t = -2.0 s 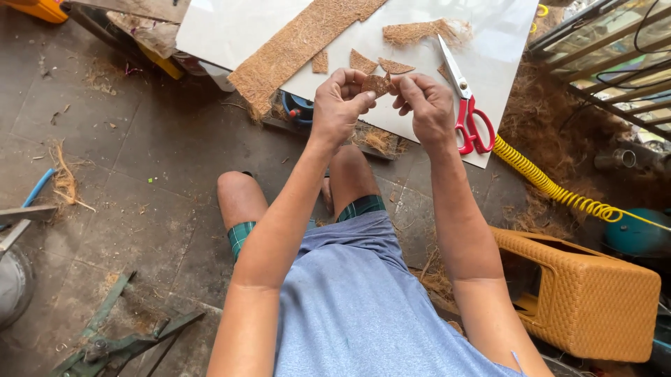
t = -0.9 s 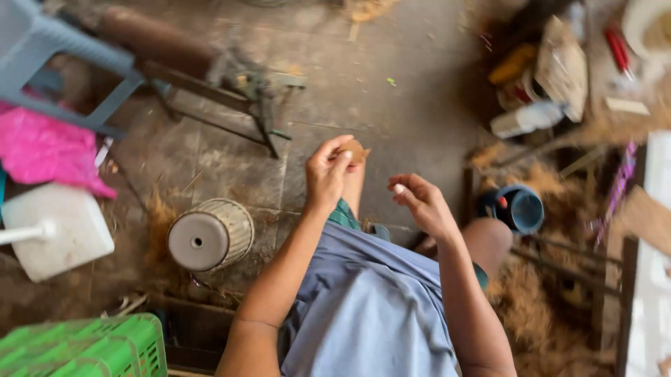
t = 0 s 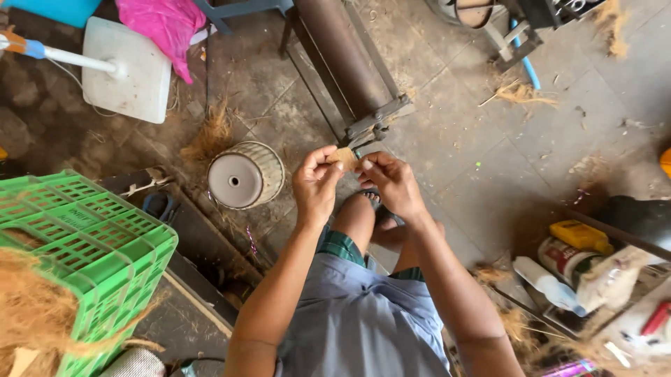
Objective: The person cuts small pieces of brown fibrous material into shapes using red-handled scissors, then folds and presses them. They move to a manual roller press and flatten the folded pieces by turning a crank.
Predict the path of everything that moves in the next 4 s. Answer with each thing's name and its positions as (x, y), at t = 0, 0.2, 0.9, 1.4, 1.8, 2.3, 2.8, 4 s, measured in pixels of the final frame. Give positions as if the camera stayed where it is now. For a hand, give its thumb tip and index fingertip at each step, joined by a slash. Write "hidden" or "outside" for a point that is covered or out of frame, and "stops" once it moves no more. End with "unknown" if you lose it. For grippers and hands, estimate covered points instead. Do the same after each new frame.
small folded brown fiber piece: (344, 159) (356, 154) outside outside outside (249, 8) (279, 2) (316, 71)
left hand: (340, 163)/(332, 148) (356, 164)/(345, 136) outside outside (223, 1)/outside (243, 36)/outside (279, 13)/outside (319, 64)/(322, 64)
right hand: (365, 163)/(357, 165) (383, 156)/(372, 163) (297, 0)/(287, 14) outside outside/(245, 11) (264, 29)/(259, 42) (295, 11)/(297, 11) (315, 74)/(320, 69)

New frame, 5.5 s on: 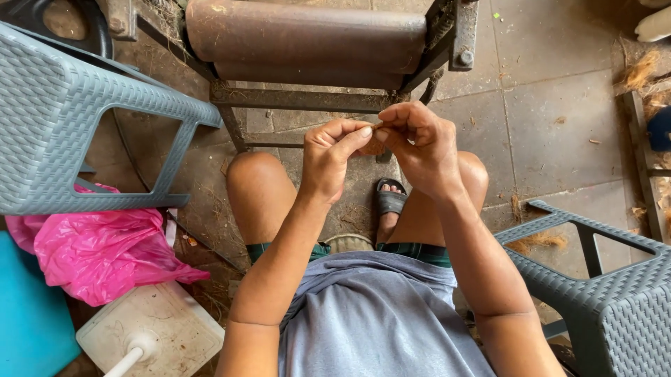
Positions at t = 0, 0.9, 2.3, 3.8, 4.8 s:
small folded brown fiber piece: (373, 142) (374, 136) (357, 86) hidden (347, 74)
metal crank handle of roller press: (431, 88) (431, 88) (423, 111) (440, 122) (428, 119)
left hand: (372, 130)/(373, 123) (365, 119)/(369, 115) (348, 87)/(341, 82) (334, 81)/(329, 83) (334, 88)/(331, 83)
right hand: (381, 131)/(382, 118) (387, 121)/(381, 118) (411, 146)/(419, 136) (438, 161)/(452, 155) (426, 157)/(436, 155)

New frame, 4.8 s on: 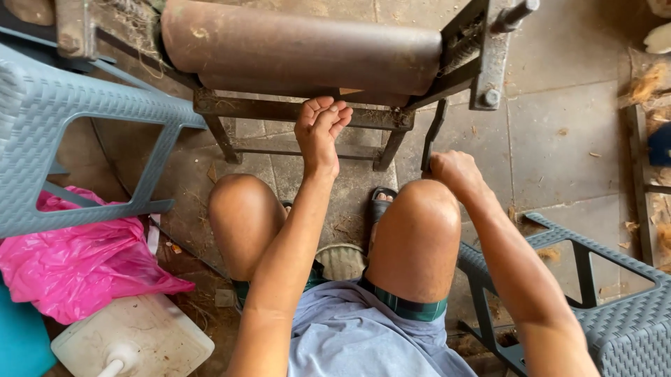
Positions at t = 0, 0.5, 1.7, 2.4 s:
small folded brown fiber piece: (349, 92) (351, 94) (350, 119) (287, 171)
metal crank handle of roller press: (432, 136) (433, 138) (431, 125) (406, 140)
left hand: (334, 107)/(331, 100) (338, 102)/(335, 99) (344, 125)/(342, 118) (281, 182)/(276, 177)
right hand: (427, 176)/(437, 174) (425, 175)/(436, 172) (423, 146)/(426, 149) (439, 170)/(444, 162)

